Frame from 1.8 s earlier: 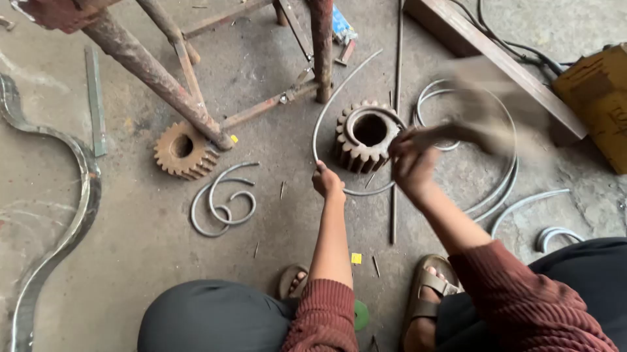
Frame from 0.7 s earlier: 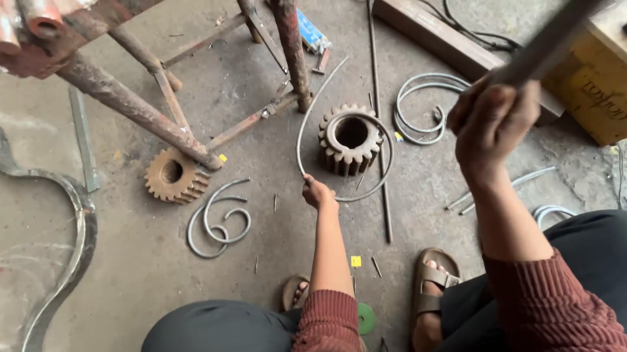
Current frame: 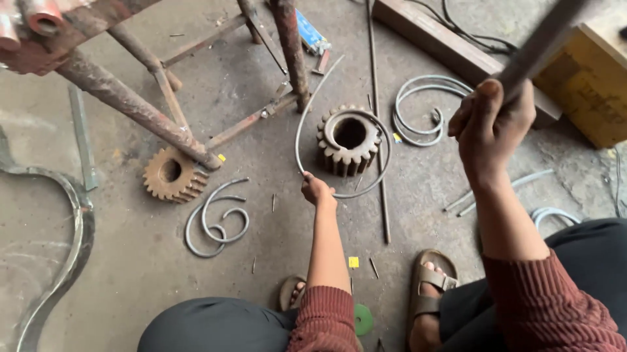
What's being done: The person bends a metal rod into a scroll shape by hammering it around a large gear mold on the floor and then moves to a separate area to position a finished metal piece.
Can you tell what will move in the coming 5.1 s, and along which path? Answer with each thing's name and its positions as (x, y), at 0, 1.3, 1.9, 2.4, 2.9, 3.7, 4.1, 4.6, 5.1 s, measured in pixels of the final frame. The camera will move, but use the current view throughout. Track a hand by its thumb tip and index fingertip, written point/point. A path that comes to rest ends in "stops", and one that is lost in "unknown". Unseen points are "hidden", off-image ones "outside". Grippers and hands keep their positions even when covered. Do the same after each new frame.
metal rod bent into a scroll: (342, 135) (350, 144) (345, 146) (345, 150) (344, 151) (339, 145) (349, 145) stops
hammer with steel handle: (539, 44) (432, 189) (403, 208) (402, 210) (402, 210) (403, 211) (414, 198) (434, 128) (356, 153)
left hand: (304, 172)/(313, 175) (319, 156)/(329, 157) (313, 164)/(322, 163) (305, 169)/(315, 166) (305, 167)/(316, 167) (307, 188)/(311, 185) (308, 173)/(314, 168) (308, 171)/(319, 175) (307, 172)/(314, 174)
right hand: (492, 82)/(479, 97) (418, 207)/(419, 217) (390, 228)/(392, 234) (388, 232)/(391, 238) (388, 233)/(389, 240) (389, 233)/(390, 241) (401, 210)/(400, 220) (401, 175)/(418, 170) (362, 185)/(376, 183)

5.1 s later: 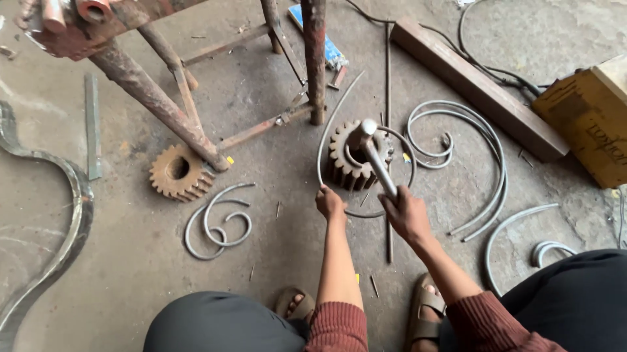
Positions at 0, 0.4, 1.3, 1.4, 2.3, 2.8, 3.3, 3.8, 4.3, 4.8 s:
metal rod bent into a scroll: (364, 152) (363, 152) (378, 155) (377, 153) (373, 156) (372, 156) (371, 155) (362, 169) (401, 164) (399, 196)
hammer with steel handle: (376, 161) (427, 133) (397, 239) (387, 251) (379, 257) (379, 257) (378, 258) (378, 258) (391, 285) (391, 285)
left hand: (322, 179)/(328, 182) (321, 180)/(331, 185) (349, 160)/(352, 159) (349, 163)/(351, 163) (341, 174)/(346, 177) (339, 173)/(346, 177) (322, 166)/(344, 176) (315, 179)/(329, 187) (404, 178)/(411, 170) (412, 194)/(408, 192)
right hand: (381, 192)/(394, 192) (402, 170)/(401, 167) (392, 239)/(396, 248) (381, 252)/(385, 260) (379, 275)/(393, 275) (379, 275)/(393, 276) (378, 275)/(393, 278) (381, 278)/(394, 278) (380, 251)/(387, 244) (392, 244)/(392, 234)

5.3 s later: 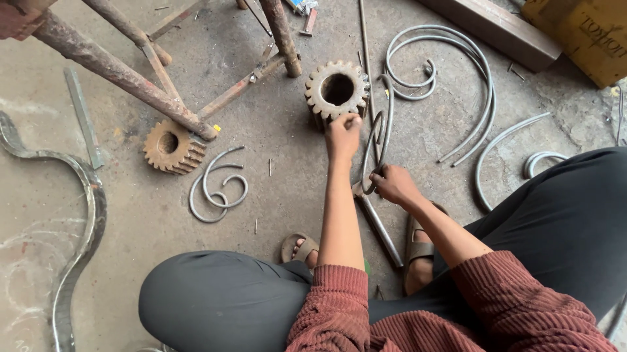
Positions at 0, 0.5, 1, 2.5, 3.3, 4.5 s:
metal rod bent into a scroll: (379, 137) (386, 136) (380, 135) (381, 140) (371, 144) (297, 48)
left hand: (360, 118)/(358, 116) (362, 121)/(362, 121) (387, 132)/(377, 117) (394, 135)/(367, 112) (374, 128)/(371, 115) (206, 54)/(200, 27)
right hand: (371, 175)/(382, 183) (384, 171)/(393, 174) (381, 181)/(389, 176) (405, 159)/(405, 146) (366, 178)/(371, 168) (420, 24)/(405, 20)

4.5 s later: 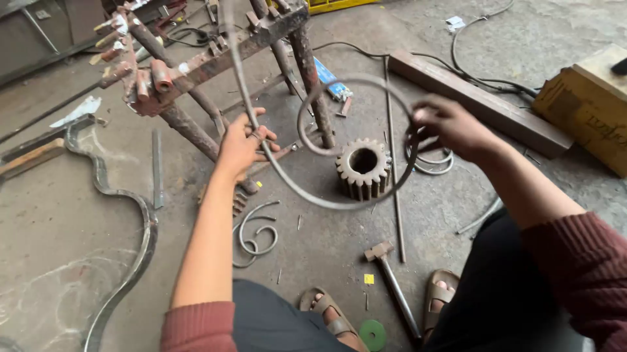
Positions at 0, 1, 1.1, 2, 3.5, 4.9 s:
metal rod bent into a scroll: (328, 127) (349, 185) (350, 189) (361, 174) (358, 180) (349, 165)
left hand: (265, 129)/(263, 112) (290, 164)/(294, 161) (293, 172)/(295, 170) (297, 177)/(299, 175) (300, 186)/(294, 176) (296, 172)/(294, 180)
right hand: (417, 114)/(407, 111) (396, 170)/(393, 169) (399, 172)/(396, 168) (418, 150)/(407, 153) (411, 156)/(406, 151) (407, 152)/(401, 151)

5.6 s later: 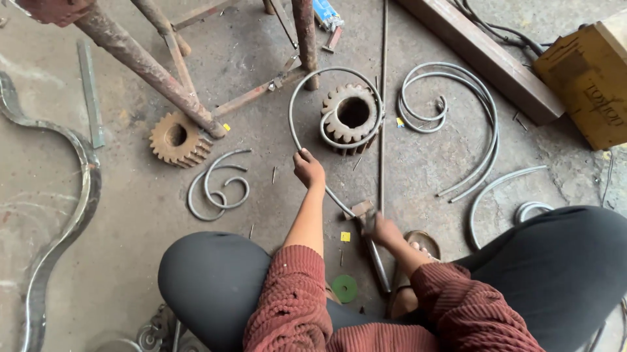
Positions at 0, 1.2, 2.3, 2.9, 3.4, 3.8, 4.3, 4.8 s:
metal rod bent into a scroll: (335, 122) (338, 112) (356, 120) (345, 111) (350, 113) stops
hammer with steel handle: (372, 244) (420, 126) (491, 83) (526, 105) (517, 155) (362, 99) (374, 110) (357, 116)
left hand: (303, 149)/(306, 154) (313, 145)/(317, 151) (329, 140)/(331, 146) (319, 146)/(323, 148) (323, 144)/(326, 147) (323, 144)/(327, 147) (326, 142)/(332, 146) (325, 147)/(332, 153)
right hand: (363, 232)/(377, 217) (426, 137)/(424, 132) (457, 135)/(444, 142) (490, 160)/(466, 145) (444, 162)/(423, 138) (374, 133)/(391, 142) (379, 132)/(389, 145) (368, 136)/(379, 146)

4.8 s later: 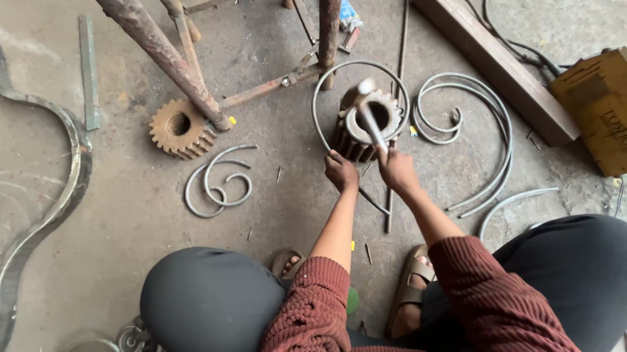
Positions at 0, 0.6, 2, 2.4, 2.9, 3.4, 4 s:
metal rod bent into a scroll: (360, 117) (358, 113) (352, 121) (394, 142) (416, 170) (412, 169) (407, 172)
hammer with steel handle: (370, 122) (389, 161) (437, 147) (420, 183) (428, 203) stops
left hand: (332, 150)/(338, 157) (330, 147)/(335, 152) (326, 144)/(329, 152) (395, 140)/(395, 147) (421, 171)/(421, 169) (404, 167)/(404, 150) (395, 171)/(392, 147)
right hand: (380, 144)/(390, 155) (401, 179)/(416, 184) (428, 172)/(426, 187) (411, 190)/(418, 194) (451, 150)/(425, 156) (463, 143)/(440, 145) (458, 144)/(428, 153)

